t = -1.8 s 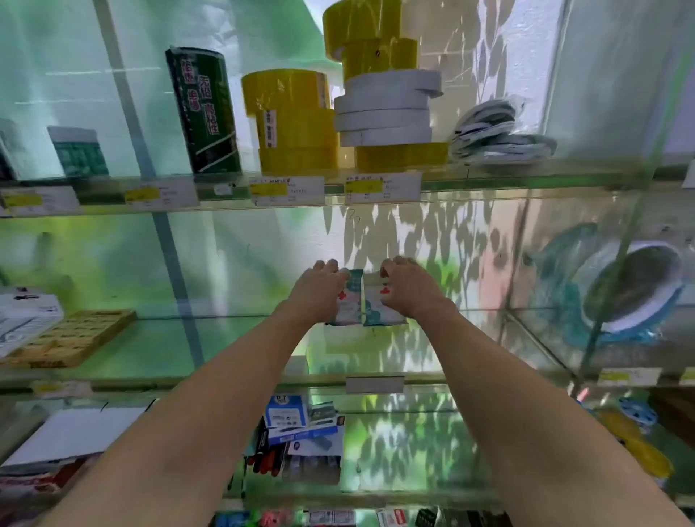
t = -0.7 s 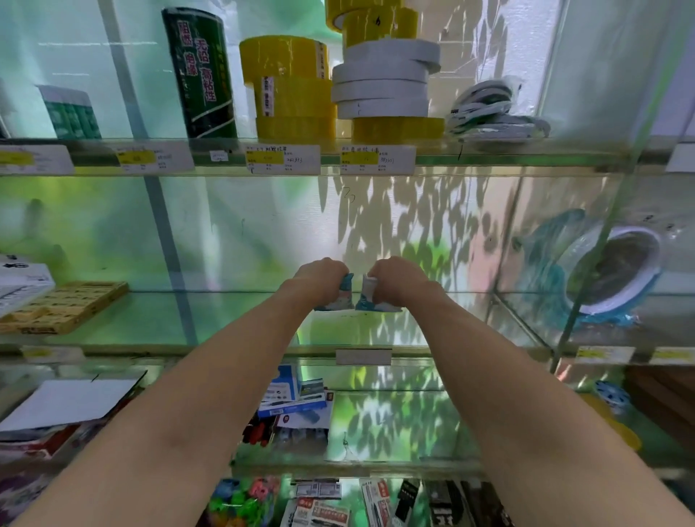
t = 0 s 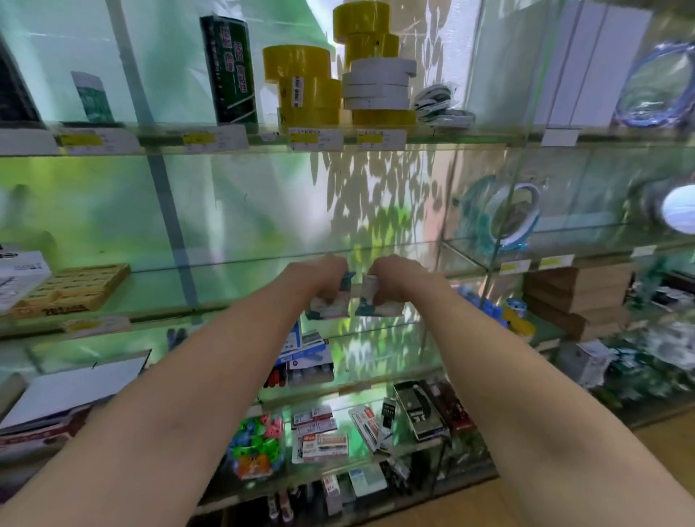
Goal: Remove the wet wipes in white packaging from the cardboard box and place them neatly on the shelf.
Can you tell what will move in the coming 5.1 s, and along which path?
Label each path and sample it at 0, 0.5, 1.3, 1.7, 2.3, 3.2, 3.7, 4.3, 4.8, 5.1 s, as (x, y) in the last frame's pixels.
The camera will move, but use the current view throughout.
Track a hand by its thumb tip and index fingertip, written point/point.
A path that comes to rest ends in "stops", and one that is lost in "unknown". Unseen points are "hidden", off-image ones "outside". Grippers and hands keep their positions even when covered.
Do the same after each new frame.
white and teal wet wipes pack: (332, 299) (352, 431) (443, 514) (509, 517) (601, 525) outside outside outside outside outside
white and teal wet wipes pack: (376, 298) (403, 443) outside outside outside outside outside outside outside outside
left hand: (327, 298)/(336, 285) (348, 426)/(354, 405) (447, 511)/(446, 500) (522, 520)/(515, 512) outside/(611, 524) outside outside outside outside outside
right hand: (377, 305)/(376, 293) (400, 450)/(403, 432) outside outside outside outside outside outside outside outside

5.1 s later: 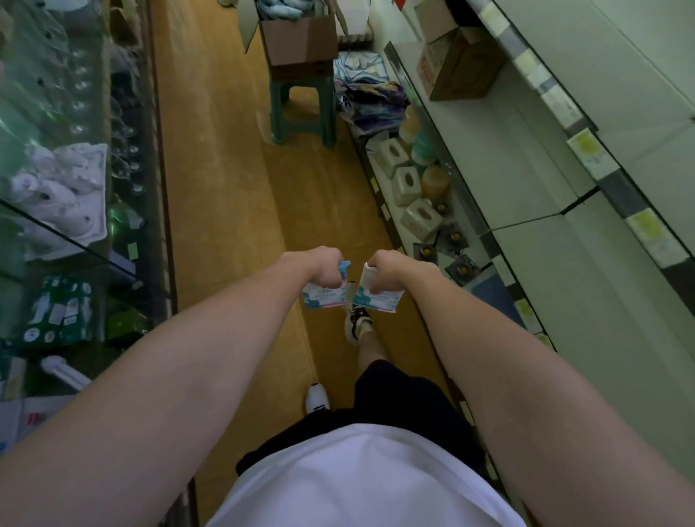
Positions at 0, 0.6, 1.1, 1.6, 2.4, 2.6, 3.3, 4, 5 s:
white and teal wet wipes pack: (327, 290) (343, 196) (336, 155) (304, 96) (318, 6) outside outside outside outside
white and teal wet wipes pack: (377, 291) (386, 203) (373, 168) (338, 114) (348, 28) (356, 11) outside outside outside
left hand: (339, 283)/(337, 282) (353, 190)/(351, 187) (345, 150)/(344, 145) (315, 92)/(314, 87) (328, 6)/outside outside outside outside outside
right hand: (374, 290)/(369, 266) (385, 203)/(376, 188) (370, 165)/(363, 157) (336, 111)/(335, 107) (347, 23)/(348, 24) (355, 5)/(359, 9) outside outside outside

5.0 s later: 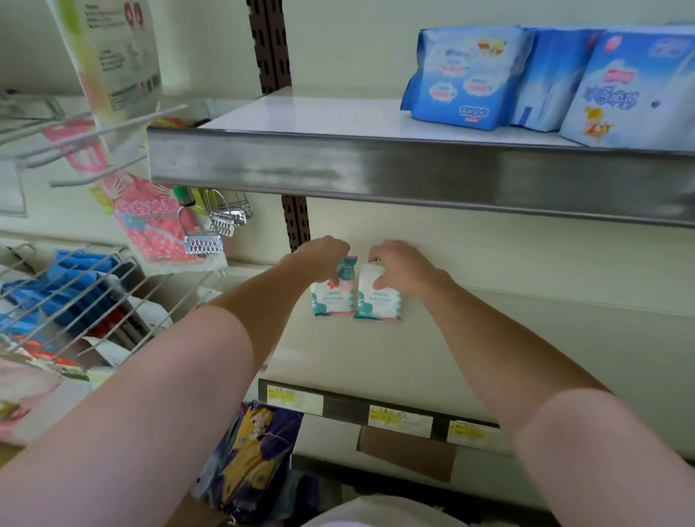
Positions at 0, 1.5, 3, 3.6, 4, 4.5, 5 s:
white and teal wet wipes pack: (335, 290) (341, 258) hidden hidden hidden hidden (338, 260)
white and teal wet wipes pack: (378, 293) (381, 265) hidden hidden hidden hidden (380, 265)
white and teal wet wipes pack: hidden hidden hidden hidden hidden outside (170, 524)
left hand: (337, 285)/(339, 264) (321, 277)/(329, 261) outside outside outside outside outside/(132, 525)
right hand: (377, 285)/(371, 262) (365, 291)/(364, 272) outside outside outside outside outside/(175, 509)

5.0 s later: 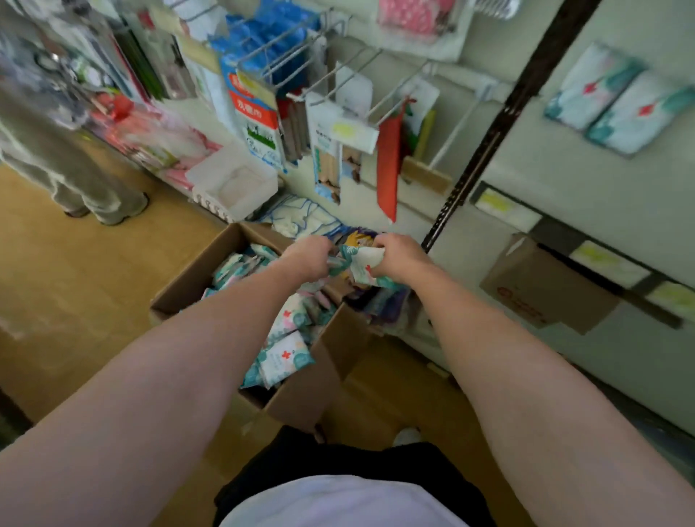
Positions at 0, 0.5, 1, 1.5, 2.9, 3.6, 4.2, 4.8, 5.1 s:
white and teal wet wipes pack: (329, 268) (429, 201) (574, 174) (612, 196) (682, 155) outside (691, 143) stops
white and teal wet wipes pack: (367, 265) (509, 191) (667, 186) (685, 212) outside outside outside stops
left hand: (327, 267)/(333, 256) (455, 193)/(454, 180) (626, 175)/(614, 157) (653, 191)/(654, 168) outside outside (686, 144)/outside (562, 237)/(562, 222) (467, 299)/(465, 285)
right hand: (371, 275)/(371, 257) (515, 197)/(532, 195) outside/(693, 172) outside outside outside outside (627, 254)/(627, 242) (523, 300)/(521, 292)

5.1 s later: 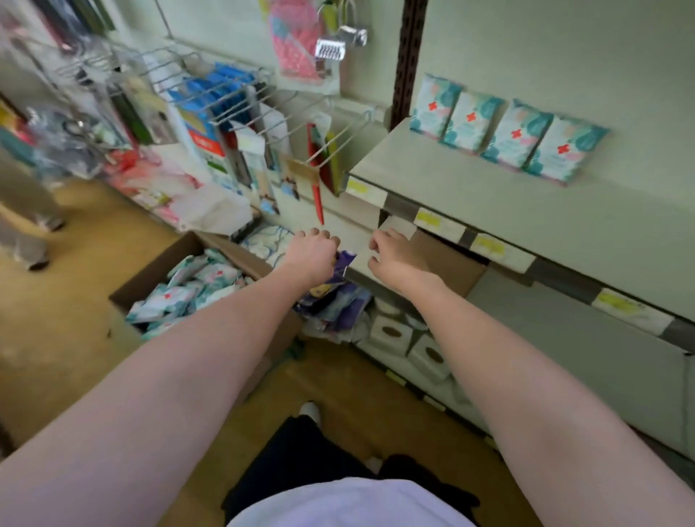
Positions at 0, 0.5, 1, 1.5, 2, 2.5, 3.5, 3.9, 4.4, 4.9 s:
white and teal wet wipes pack: hidden hidden hidden hidden hidden (203, 317) (218, 275) (271, 203) (401, 168) (533, 198)
white and teal wet wipes pack: hidden hidden hidden hidden hidden (206, 284) (221, 254) (283, 189) (464, 169) (619, 216)
left hand: (326, 254)/(330, 247) (242, 296)/(247, 288) (178, 306)/(183, 299) (191, 308)/(190, 298) (185, 314)/(182, 307) (207, 323)/(205, 309) (212, 285)/(214, 269) (272, 220)/(263, 204) (424, 161)/(410, 137) (551, 190)/(543, 156)
right hand: (373, 255)/(373, 249) (287, 295)/(285, 286) (220, 304)/(222, 293) (209, 308)/(210, 290) (218, 308)/(212, 293) (224, 290)/(218, 280) (242, 265)/(241, 257) (293, 196)/(305, 184) (466, 157)/(506, 137) (603, 210)/(622, 200)

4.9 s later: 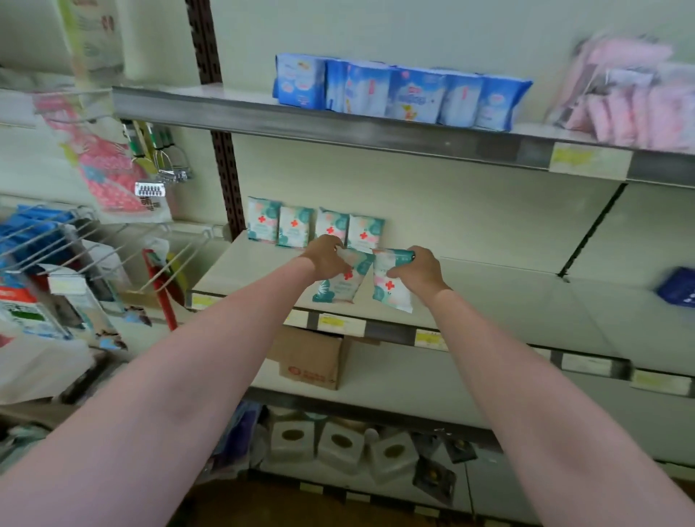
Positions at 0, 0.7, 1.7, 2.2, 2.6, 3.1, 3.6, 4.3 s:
white and teal wet wipes pack: (343, 278) (358, 275) (338, 251) (367, 245) (373, 246) (365, 248) (297, 245) (250, 217)
white and teal wet wipes pack: (393, 279) (401, 293) (391, 250) (402, 244) stops
left hand: (351, 270)/(340, 247) (358, 273)/(358, 259) (342, 250)/(349, 241) (367, 245)/(371, 234) (367, 247)/(367, 238) (363, 249)/(365, 236) (301, 247)/(308, 228) (254, 221)/(263, 206)
right hand: (389, 276)/(397, 266) (402, 294)/(397, 268) (390, 262)/(404, 254) (399, 253)/(409, 246) (398, 249)/(407, 242) (409, 246)/(427, 238) (323, 254)/(323, 254) (286, 237)/(286, 234)

